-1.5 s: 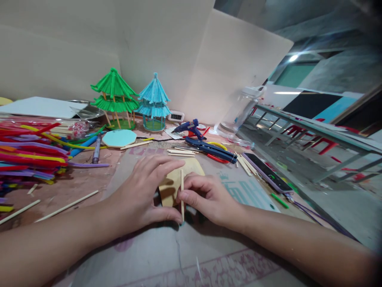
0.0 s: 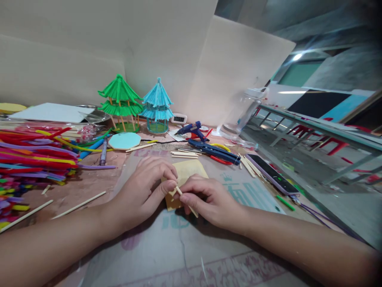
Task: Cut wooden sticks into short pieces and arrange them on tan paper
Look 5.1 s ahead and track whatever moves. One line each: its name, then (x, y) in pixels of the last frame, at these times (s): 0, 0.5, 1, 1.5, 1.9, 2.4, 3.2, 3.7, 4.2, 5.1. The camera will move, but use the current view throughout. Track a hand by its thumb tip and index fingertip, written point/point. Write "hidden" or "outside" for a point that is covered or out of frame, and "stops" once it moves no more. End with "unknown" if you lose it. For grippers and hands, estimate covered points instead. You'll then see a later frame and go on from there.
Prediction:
wooden stick: (187, 202) (181, 184) (182, 183) (197, 180) (195, 172) (195, 174) (195, 173) (183, 185) (182, 194) (184, 192)
left hand: (173, 180)/(174, 187) (166, 171)/(174, 176) (175, 180)/(173, 182) (173, 172)/(171, 185) (178, 183)/(179, 189) (177, 186)/(181, 191) (176, 186)/(179, 193) (170, 176)/(171, 187) (179, 184)/(178, 189) (170, 175)/(174, 181)
right hand: (177, 196)/(176, 205) (184, 187)/(174, 185) (186, 180)/(178, 181) (193, 187)/(183, 186) (196, 164)/(190, 174) (194, 168)/(193, 175) (195, 167)/(192, 174) (181, 188)/(183, 191) (179, 193)/(179, 197) (178, 190)/(180, 195)

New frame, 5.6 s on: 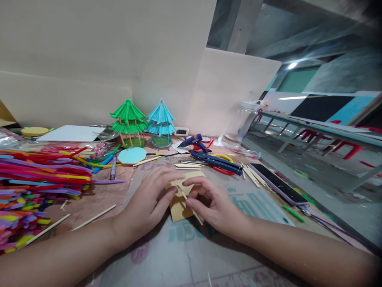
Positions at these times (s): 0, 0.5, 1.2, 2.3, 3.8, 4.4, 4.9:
wooden stick: (190, 205) (199, 196) (203, 181) (195, 192) (195, 186) stops
tan paper square: (187, 195) (187, 195) (194, 200) (191, 199) (194, 199) stops
left hand: (172, 187)/(184, 180) (177, 192)/(182, 197) (178, 201)/(183, 197) (183, 208)/(180, 202) (183, 198)/(185, 202) (179, 195)/(180, 205) (180, 194)/(183, 201)
right hand: (184, 201)/(182, 190) (189, 197)/(182, 200) (195, 178)/(200, 185) (185, 201)/(192, 208) (194, 184)/(197, 186) (193, 183)/(196, 186) (195, 181)/(194, 185)

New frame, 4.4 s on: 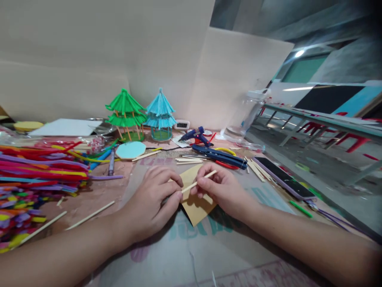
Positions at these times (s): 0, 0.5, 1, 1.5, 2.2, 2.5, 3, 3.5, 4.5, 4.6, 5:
light blue octagonal piece: (131, 150) (131, 150) (131, 150) (131, 150) (131, 150) (131, 150) (131, 150) (131, 150) (132, 147) (131, 143) (157, 125)
left hand: (180, 190)/(182, 201) (182, 189)/(185, 196) (175, 191)/(177, 201) (184, 195)/(181, 200) (184, 194)/(185, 197) (180, 191)/(186, 194) (184, 192)/(185, 194) (182, 189)/(183, 190) (131, 144)/(127, 139) (131, 138)/(127, 134) (152, 125)/(148, 130)
right hand: (195, 178)/(198, 180) (198, 176)/(196, 180) (197, 180)/(195, 184) (195, 181)/(193, 185) (201, 169)/(199, 177) (201, 169)/(199, 177) (198, 170)/(199, 178) stops

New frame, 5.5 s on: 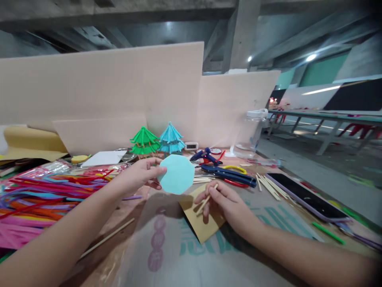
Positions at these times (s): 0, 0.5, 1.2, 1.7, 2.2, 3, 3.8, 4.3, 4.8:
wooden stick: (207, 200) (217, 200) (213, 212) (216, 208) (217, 208) (216, 209) (211, 195) (205, 199) (208, 203)
light blue octagonal piece: (176, 174) (191, 203) (184, 220) (192, 226) (192, 222) (190, 225) (149, 172) (151, 176) (151, 176)
left hand: (171, 169)/(166, 171) (191, 189)/(184, 200) (189, 181)/(184, 198) (191, 206)/(191, 205) (185, 195)/(188, 198) (186, 194)/(183, 196) (147, 162)/(145, 161) (180, 184)/(177, 191) (210, 217)/(208, 212)
right hand: (206, 186)/(207, 196) (201, 199)/(207, 209) (195, 215)/(204, 225) (197, 209)/(204, 219) (199, 207)/(204, 217) (198, 209)/(202, 218) (208, 187)/(202, 197) (206, 190)/(201, 198) (210, 184)/(207, 202)

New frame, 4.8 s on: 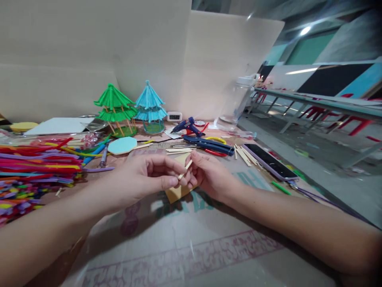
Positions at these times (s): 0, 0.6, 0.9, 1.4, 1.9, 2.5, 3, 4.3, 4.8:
wooden stick: (186, 169) (193, 163) (186, 174) (186, 175) (182, 189) (180, 185) (201, 152) (181, 188) (182, 182)
left hand: (186, 182)/(185, 177) (176, 178)/(178, 181) (176, 184)/(182, 188) (186, 193)/(180, 192) (177, 175)/(183, 160) (178, 172)/(177, 173) (174, 169)/(174, 169) (174, 193)/(172, 183) (173, 192)/(172, 182)
right hand: (189, 149)/(185, 168) (181, 164)/(181, 172) (179, 177)/(179, 188) (178, 170)/(180, 188) (176, 184)/(178, 206) (173, 184)/(178, 198) (192, 152)/(184, 159) (171, 188)/(177, 197) (172, 186)/(178, 195)

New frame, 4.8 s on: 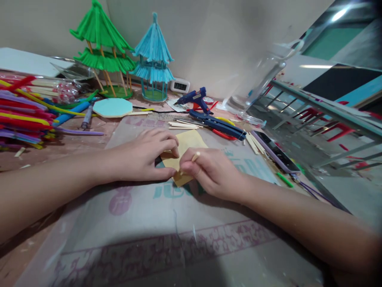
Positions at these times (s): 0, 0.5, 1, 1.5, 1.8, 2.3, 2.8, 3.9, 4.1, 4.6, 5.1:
wooden stick: (191, 161) (190, 158) (191, 156) (192, 158) (190, 160) (191, 157) (203, 143) (191, 164) (186, 144) (185, 149) (186, 151)
left hand: (175, 171)/(173, 159) (174, 170)/(174, 159) (174, 170)/(173, 160) (174, 171)/(173, 160) (174, 171)/(174, 159) (175, 171)/(174, 160) (173, 172)/(175, 161) (202, 144)/(188, 155) (192, 120)/(182, 139) (198, 132)/(194, 139) (195, 137)/(183, 135)
right hand: (179, 163)/(184, 174) (178, 163)/(184, 175) (177, 163)/(183, 175) (178, 163)/(183, 175) (178, 164)/(183, 176) (176, 164)/(182, 175) (200, 126)/(198, 143) (188, 165)/(184, 169) (191, 148)/(185, 159) (190, 150)/(182, 154) (181, 168)/(181, 174)

